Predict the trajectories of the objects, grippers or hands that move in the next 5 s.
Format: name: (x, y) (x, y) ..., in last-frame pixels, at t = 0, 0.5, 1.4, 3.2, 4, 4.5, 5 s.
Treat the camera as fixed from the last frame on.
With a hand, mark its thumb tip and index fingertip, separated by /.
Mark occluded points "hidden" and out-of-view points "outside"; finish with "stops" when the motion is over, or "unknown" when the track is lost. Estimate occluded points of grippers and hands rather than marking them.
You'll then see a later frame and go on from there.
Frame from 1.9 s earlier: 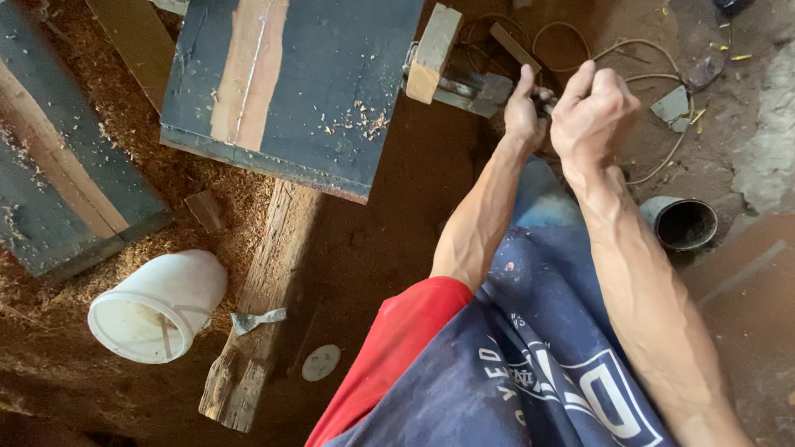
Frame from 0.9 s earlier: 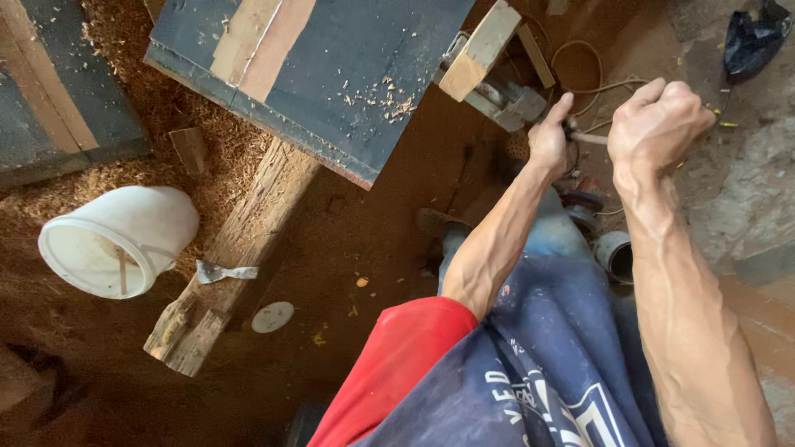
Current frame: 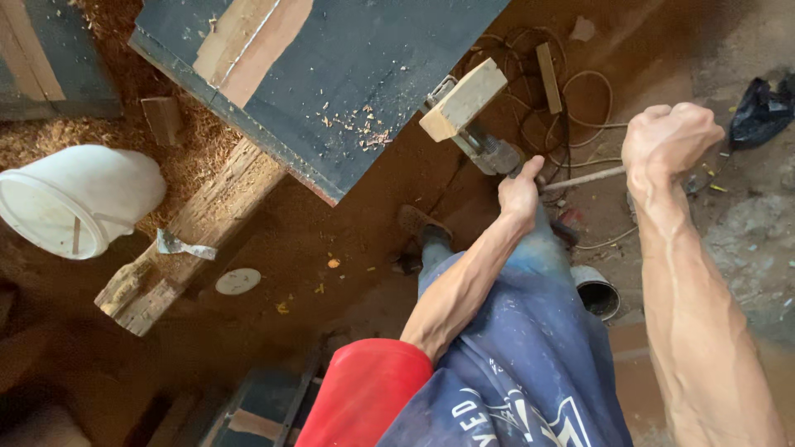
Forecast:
metal rod handle: (590, 178) (587, 160) (566, 149) hidden (538, 156) (528, 162) (509, 213)
metal bar clamp: (489, 151) (486, 154) (483, 155) (513, 174) (485, 147) stops
left hand: (538, 158)/(534, 168) (533, 159)/(522, 172) (490, 170)/(512, 163) (513, 176)/(535, 175) (506, 160)/(536, 153) (493, 173)/(514, 172) (513, 184)/(517, 186)
right hand: (669, 116)/(661, 128) (643, 73)/(642, 86) (597, 64)/(601, 76) (494, 134)/(501, 141) (540, 190)/(539, 170) (511, 215)/(514, 206) (479, 264)/(485, 261)

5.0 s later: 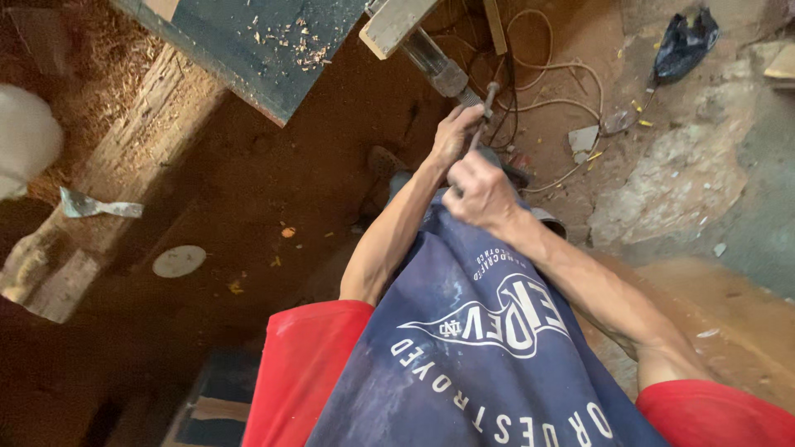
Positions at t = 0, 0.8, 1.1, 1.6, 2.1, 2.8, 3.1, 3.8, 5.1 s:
metal rod handle: (481, 127) (512, 129) (527, 126) (517, 134) (517, 140) (513, 136) (550, 113) (564, 100) (557, 72)
metal bar clamp: (443, 72) (447, 69) (443, 70) (447, 61) (447, 62) (450, 57) (461, 46) (461, 64) (452, 66)
left hand: (478, 108)/(481, 112) (503, 81)/(501, 98) (500, 82)/(499, 93) (502, 61)/(502, 86) (496, 58)/(497, 87) (506, 69)/(509, 81) (516, 67)/(516, 87) (515, 77)/(513, 95) (511, 86)/(505, 96)
right hand: (454, 187)/(459, 182) (510, 172)/(506, 164) (506, 170)/(495, 172) (557, 132)/(535, 135) (575, 130)/(542, 136) (573, 120)/(547, 136) (640, 76)/(615, 100) (665, 41)/(644, 60) outside

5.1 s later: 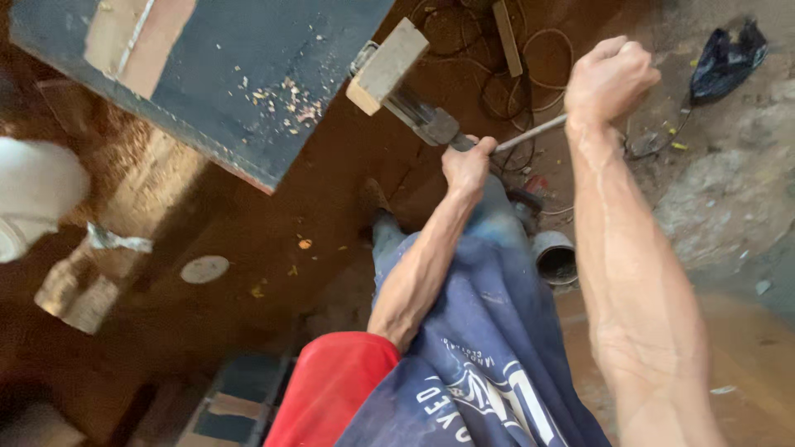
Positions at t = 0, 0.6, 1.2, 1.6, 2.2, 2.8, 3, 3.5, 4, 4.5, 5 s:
metal rod handle: (534, 132) (527, 136) (537, 128) (532, 119) (512, 124) (509, 119) (511, 118) (507, 126) (501, 136) (500, 142) (490, 144)
left hand: (489, 142)/(482, 152) (479, 116)/(484, 132) (488, 123)/(494, 140) (483, 122)/(489, 136) (470, 129)/(473, 143) (473, 125)/(476, 144) (478, 119)/(478, 148) (487, 139)/(482, 148) (474, 148)/(475, 146) (489, 155)/(479, 150) (495, 147)/(480, 151)
right hand: (622, 33)/(611, 58) (606, 25)/(601, 52) (614, 23)/(617, 37) (597, 11)/(594, 27) (537, 34)/(542, 45) (522, 39)/(531, 50) (522, 39)/(533, 48) (499, 70)/(511, 78) (499, 63)/(514, 76) (489, 77)/(503, 87) (464, 98)/(475, 104)

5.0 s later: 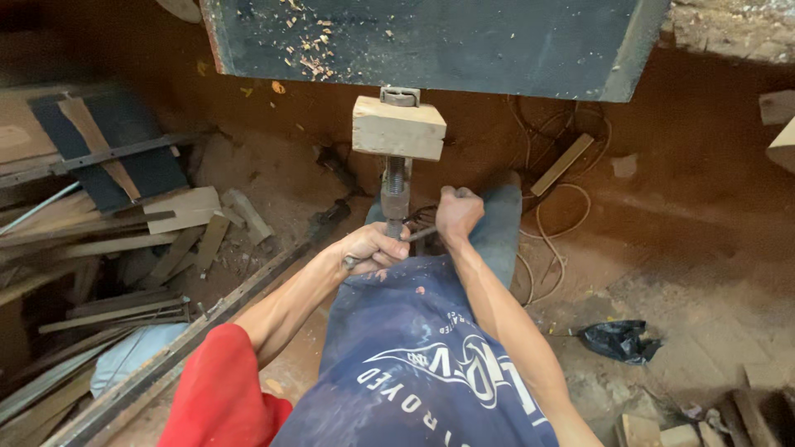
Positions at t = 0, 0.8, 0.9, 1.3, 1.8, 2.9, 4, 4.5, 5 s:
metal rod handle: (422, 233) (433, 231) (434, 230) (440, 229) (429, 257) hidden hidden hidden hidden
metal bar clamp: (396, 192) (379, 197) (375, 201) (364, 96) stops
dark glued wooden panel: (429, 37) (429, 37) (429, 37) (429, 37) (429, 37) outside outside outside outside
wooden-handled hatchet: (784, 143) (784, 143) (784, 143) (784, 143) (784, 143) outside outside outside outside
left hand: (405, 250)/(398, 237) (412, 241)/(409, 243) (402, 245)/(403, 244) (292, 186)/(303, 175) (215, 17)/outside outside outside outside outside
right hand: (450, 186)/(451, 199) (450, 180)/(455, 187) (453, 186)/(461, 191) (441, 243)/(451, 243) (454, 250)/(454, 245) (419, 132)/(515, 91) (380, 87)/(434, 41) outside outside

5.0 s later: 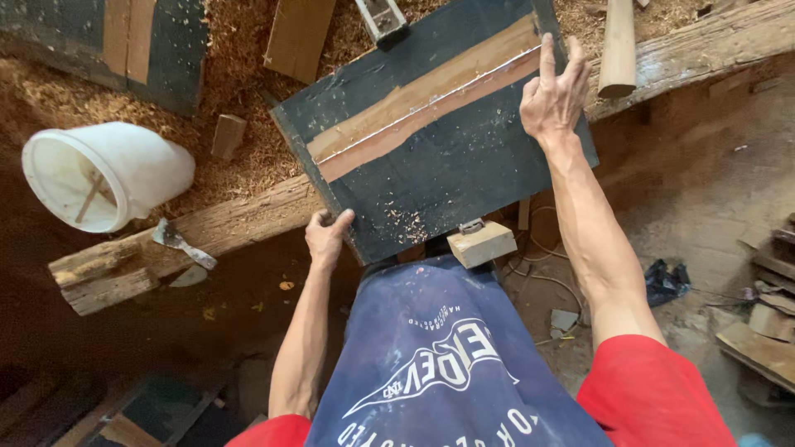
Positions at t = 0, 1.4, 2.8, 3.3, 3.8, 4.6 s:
dark glued wooden panel: (435, 122) (426, 138) (414, 133) (423, 130) (435, 128) (427, 123)
right hand: (543, 77)/(554, 35) (482, 114)/(467, 80) (342, 184)/(321, 157) (477, 112)/(482, 73) (417, 156)/(399, 129) (437, 173)/(431, 148)

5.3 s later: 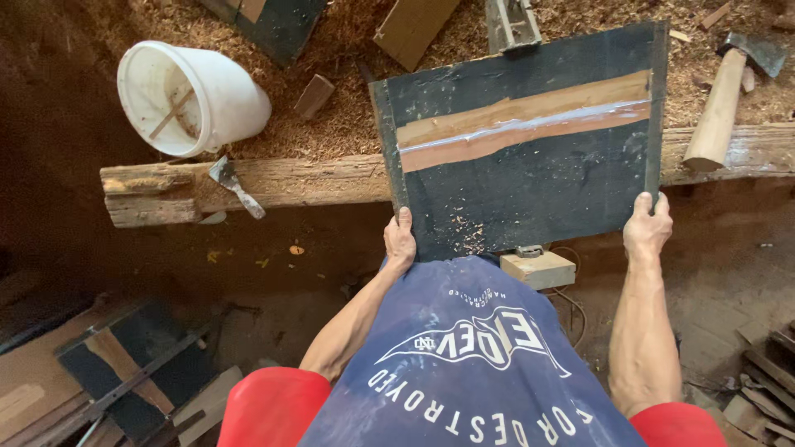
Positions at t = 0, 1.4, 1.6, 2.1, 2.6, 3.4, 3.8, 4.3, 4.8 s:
metal bar clamp: (512, 25) (534, 251) stops
claw hammer: hidden hidden (366, 86) (330, 50) (416, 168) (563, 162) (578, 161) (574, 156) (562, 157)
left hand: (406, 208)/(410, 220) (376, 81)/(359, 84) (379, 83)/(365, 90) (325, 9)/(314, 6) (424, 126)/(422, 122) (426, 199)/(405, 190) stops
right hand: (645, 193)/(659, 191) (509, 186)/(557, 166) (510, 188)/(557, 170) (508, 189)/(549, 172) (426, 204)/(441, 165) (570, 180)/(571, 177) (583, 180)/(581, 181) (582, 176)/(581, 178) (566, 181)/(560, 185)

